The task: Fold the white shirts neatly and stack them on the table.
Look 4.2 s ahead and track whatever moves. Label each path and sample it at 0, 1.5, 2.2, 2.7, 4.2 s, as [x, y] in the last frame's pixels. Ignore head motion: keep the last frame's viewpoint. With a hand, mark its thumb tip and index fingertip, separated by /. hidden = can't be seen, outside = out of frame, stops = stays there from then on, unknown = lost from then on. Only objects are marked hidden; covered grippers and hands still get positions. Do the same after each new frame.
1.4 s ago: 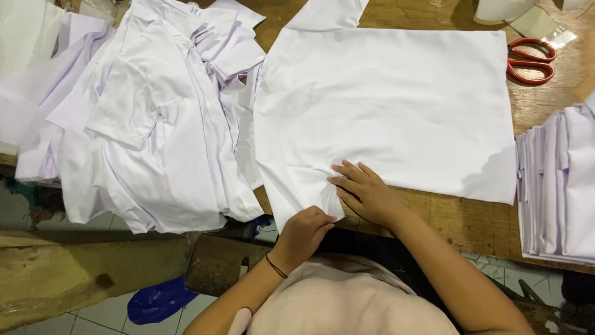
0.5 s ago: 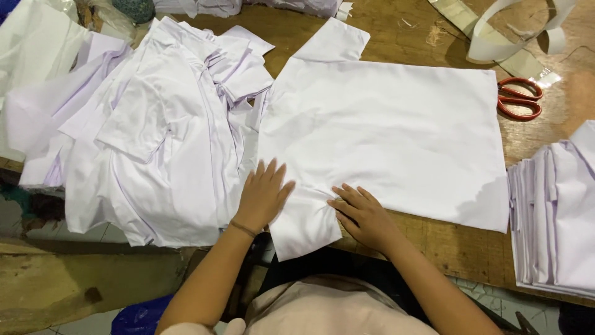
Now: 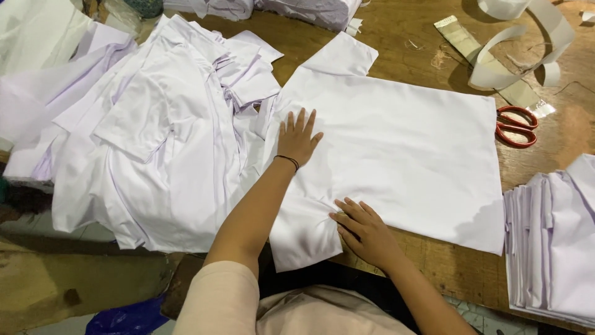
left hand: [322, 132]/[312, 112] [307, 123]/[309, 107] [323, 132]/[295, 95] [340, 196]/[340, 171] [362, 204]/[360, 177]
right hand: [338, 229]/[330, 216] [338, 229]/[330, 216] [337, 229]/[329, 215] [339, 196]/[343, 177] [359, 202]/[368, 178]

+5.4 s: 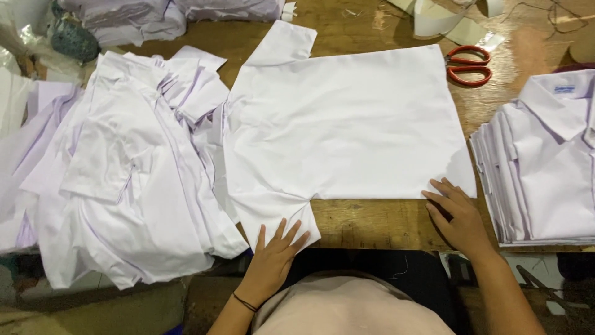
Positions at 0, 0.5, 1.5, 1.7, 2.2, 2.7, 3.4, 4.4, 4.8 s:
left hand: [289, 254]/[309, 234] [306, 251]/[313, 238] [283, 231]/[295, 233] [301, 241]/[309, 246] [302, 241]/[312, 246] [295, 254]/[302, 252] [306, 225]/[299, 198] [256, 234]/[243, 213] [252, 236]/[255, 219]
right hand: [430, 207]/[424, 193] [357, 226]/[350, 212] [314, 197]/[312, 195] [315, 196]/[312, 194] [313, 243]/[304, 227] [320, 240]/[316, 238] [319, 220]/[312, 196] [445, 195]/[440, 187] [450, 193]/[445, 186]

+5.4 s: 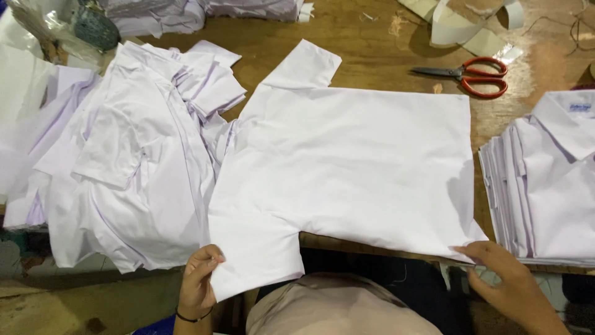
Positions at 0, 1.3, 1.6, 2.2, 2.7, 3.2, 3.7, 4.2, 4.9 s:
white short-sleeved shirt: [346, 166] [355, 153] [353, 154] stops
left hand: [216, 261]/[219, 264] [266, 142]/[266, 124] [269, 141]/[263, 119] [233, 179]/[230, 166] [230, 177]/[229, 181] [241, 177]/[235, 177] [228, 183]/[223, 177] [226, 186]/[221, 184] [226, 187]/[221, 197]
right hand: [471, 270]/[456, 248] [461, 196]/[462, 193] [461, 194]/[467, 187] [481, 214]/[483, 211] [478, 217]/[488, 202] [478, 216]/[486, 203] [478, 215]/[483, 201] [476, 216]/[481, 201] [478, 216]/[479, 197]

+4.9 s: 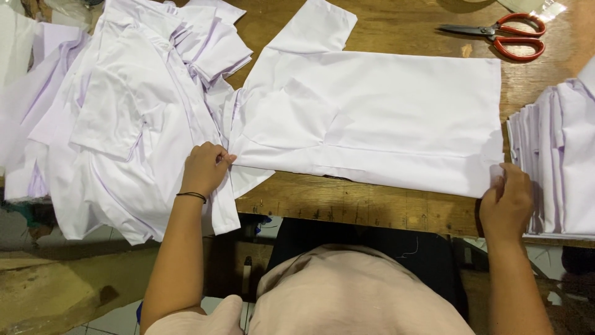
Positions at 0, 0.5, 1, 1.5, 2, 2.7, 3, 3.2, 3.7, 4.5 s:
white short-sleeved shirt: [364, 119] [366, 119] [370, 117] [370, 116] [370, 116] [370, 116] [370, 117] [370, 115] [360, 116] [352, 116]
left hand: [233, 155]/[228, 165] [233, 140]/[235, 129] [240, 131]/[235, 137] [239, 122]/[236, 124] [249, 124]/[239, 125] [310, 138]/[301, 110] [311, 140]/[296, 110] [310, 137]/[293, 107] [307, 139]/[293, 111] [305, 143]/[290, 115]
right hand: [499, 185]/[504, 165] [490, 170]/[504, 166] [501, 164]/[507, 161] [499, 163]/[505, 162] [492, 167]/[499, 161] [418, 173]/[427, 150] [405, 148]/[407, 138] [340, 97]/[344, 86] [303, 87]/[314, 89] [309, 87]/[323, 90]

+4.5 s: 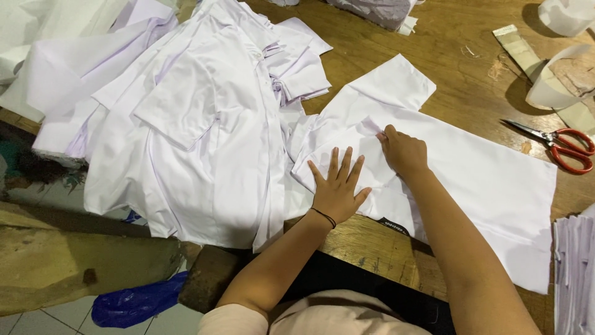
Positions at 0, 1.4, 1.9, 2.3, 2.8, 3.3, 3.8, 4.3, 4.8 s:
left hand: [369, 188]/[361, 157] [291, 179]/[283, 181] [328, 181]/[332, 171] [368, 194]/[366, 170] [365, 184]/[356, 163] [348, 167]/[337, 159] [335, 156]/[328, 145] [325, 142]/[337, 138] [325, 144]/[333, 143]
right hand: [380, 137]/[390, 142] [312, 205]/[309, 176] [365, 185]/[363, 176] [376, 147]/[388, 132] [386, 159]/[381, 150] [368, 206]/[362, 201] [378, 209]/[375, 201] [395, 190]/[391, 180] [394, 189]/[393, 188]

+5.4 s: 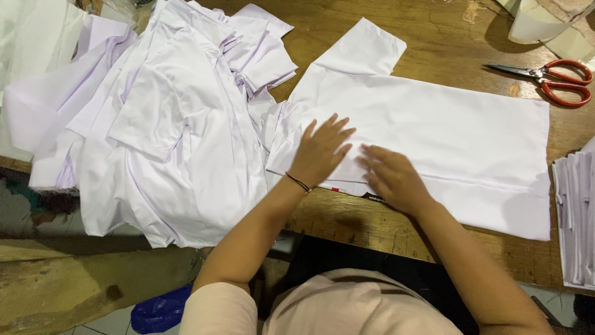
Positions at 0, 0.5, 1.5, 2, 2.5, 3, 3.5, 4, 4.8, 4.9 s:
white short-sleeved shirt: [406, 145] [407, 148] [411, 150] [410, 152] [408, 165] [408, 165] [407, 165] stops
left hand: [351, 145]/[354, 131] [349, 159]/[341, 132] [328, 84]/[326, 72] [323, 69]/[320, 76] [314, 100]/[290, 101] [309, 128]/[292, 135] [306, 129]/[291, 137] [303, 97]/[303, 97] [289, 77]/[289, 83] [270, 89]/[289, 90]
right hand: [364, 175]/[358, 161] [377, 195]/[368, 175] [515, 116]/[517, 94] [506, 110]/[511, 103] [539, 147]/[536, 144] [525, 179]/[519, 175] [527, 188]/[517, 177] [523, 139]/[516, 131] [525, 136]/[526, 130] [527, 143]/[523, 129]

